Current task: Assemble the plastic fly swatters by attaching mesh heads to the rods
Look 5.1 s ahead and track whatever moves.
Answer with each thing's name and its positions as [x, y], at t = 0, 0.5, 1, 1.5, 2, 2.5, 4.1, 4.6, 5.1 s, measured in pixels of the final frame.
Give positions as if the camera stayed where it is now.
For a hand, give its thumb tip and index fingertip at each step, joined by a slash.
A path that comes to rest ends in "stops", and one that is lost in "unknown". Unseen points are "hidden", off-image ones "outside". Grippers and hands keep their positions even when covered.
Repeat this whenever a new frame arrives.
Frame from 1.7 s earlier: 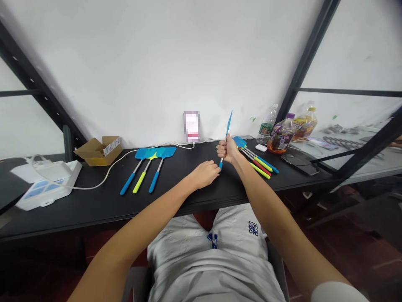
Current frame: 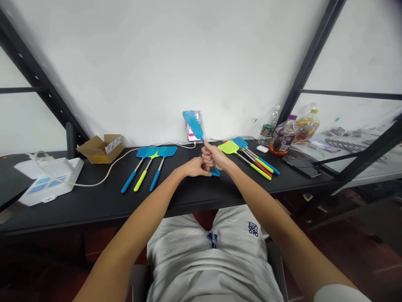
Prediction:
blue mesh swatter head: [193, 124] [187, 128] [194, 130] [217, 117] [231, 117] [231, 117] [247, 124] [245, 116] [223, 115]
metal swatter rod: [209, 154] [206, 155] [208, 155] [217, 147] [220, 146] [219, 145] [227, 146] stops
blue swatter handle grip: [215, 173] [214, 173] [214, 172] [215, 171] [211, 168] [209, 166] [211, 163] [206, 160] [191, 150]
left hand: [212, 176]/[208, 173] [211, 176]/[200, 171] [212, 174]/[200, 172] [213, 178]/[205, 172] [214, 172]/[209, 171] [211, 167]/[209, 169] [210, 167]/[209, 169] [206, 163]/[206, 165] [195, 153]/[194, 149]
right hand: [203, 139]/[211, 153] [200, 143]/[207, 155] [202, 143]/[205, 153] [213, 137]/[215, 145] [220, 135]/[219, 143] [221, 134]/[219, 142] [233, 135]/[230, 141] [238, 132]/[231, 141] [223, 135]/[222, 142]

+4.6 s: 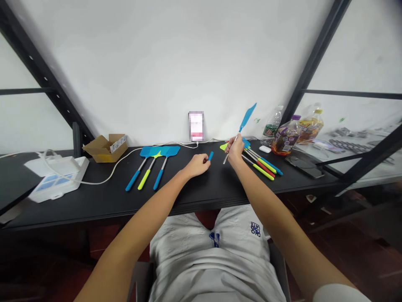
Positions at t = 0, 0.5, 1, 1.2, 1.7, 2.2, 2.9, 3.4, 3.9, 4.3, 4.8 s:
blue mesh swatter head: [248, 116] [226, 115] [196, 144] [194, 149] stops
metal swatter rod: [231, 148] [230, 147] [218, 153] [218, 157] stops
blue swatter handle grip: [209, 159] [194, 150] [183, 143] [183, 143] hidden hidden hidden hidden hidden hidden hidden
left hand: [209, 162]/[208, 165] [197, 153]/[197, 148] [186, 144]/[187, 143] [185, 145]/[186, 144] [192, 144]/[185, 143] stops
right hand: [241, 132]/[234, 141] [226, 135]/[225, 142] [210, 152]/[213, 158] [208, 155]/[212, 161] [208, 155]/[212, 161] [207, 154]/[211, 160] [205, 154]/[215, 159] [205, 153]/[216, 159] [205, 152]/[215, 159] [204, 152]/[215, 160] [206, 155]/[207, 159]

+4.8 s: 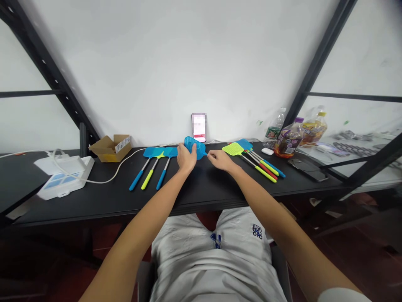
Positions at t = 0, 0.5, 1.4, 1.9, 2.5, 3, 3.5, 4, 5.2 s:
metal swatter rod: [220, 159] [223, 160] [226, 149] [222, 150] [219, 151] [219, 151] [218, 152] [218, 155] [219, 157]
right hand: [209, 156]/[209, 160] [207, 154]/[213, 161] [218, 142]/[225, 150] unknown

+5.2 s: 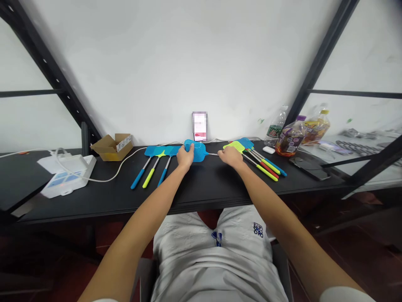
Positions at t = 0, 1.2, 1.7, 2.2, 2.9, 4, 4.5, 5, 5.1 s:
blue mesh swatter head: [195, 151] [214, 120] [213, 121] [216, 119] [220, 119] [251, 117] [233, 121] [226, 138] [226, 138]
metal swatter rod: [219, 155] [225, 148] [225, 149] [225, 148] [229, 148] [242, 149] [240, 150] [242, 154] [242, 155]
left hand: [193, 144]/[192, 150] [192, 143]/[191, 148] [194, 144]/[194, 151] [194, 145]/[193, 152] [194, 146]/[193, 152] [195, 145]/[194, 152] [198, 151]/[198, 154] stops
right hand: [221, 152]/[223, 156] [224, 144]/[225, 149] [223, 145]/[226, 149] [225, 145]/[228, 150] [227, 148]/[231, 152] [238, 146]/[244, 151] [231, 145]/[238, 150] [235, 167]/[244, 162] [235, 167]/[244, 162]

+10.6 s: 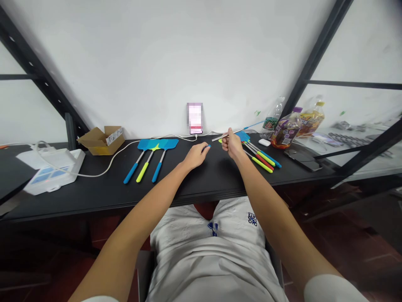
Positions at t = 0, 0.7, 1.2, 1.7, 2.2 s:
blue mesh swatter head: [254, 125] [246, 122] [243, 127] [234, 123] [174, 107]
metal swatter rod: [226, 135] [220, 137] [219, 140] [213, 141] [161, 135]
blue swatter handle grip: [205, 149] [203, 148] [203, 150] [202, 150] [153, 162]
left hand: [210, 148]/[211, 150] [208, 147]/[208, 150] [208, 148]/[208, 150] [208, 147]/[209, 149] [163, 143]/[163, 145]
right hand: [230, 125]/[225, 136] [215, 132]/[213, 141] [228, 126]/[223, 137] [215, 130]/[211, 140] [229, 134]/[228, 140]

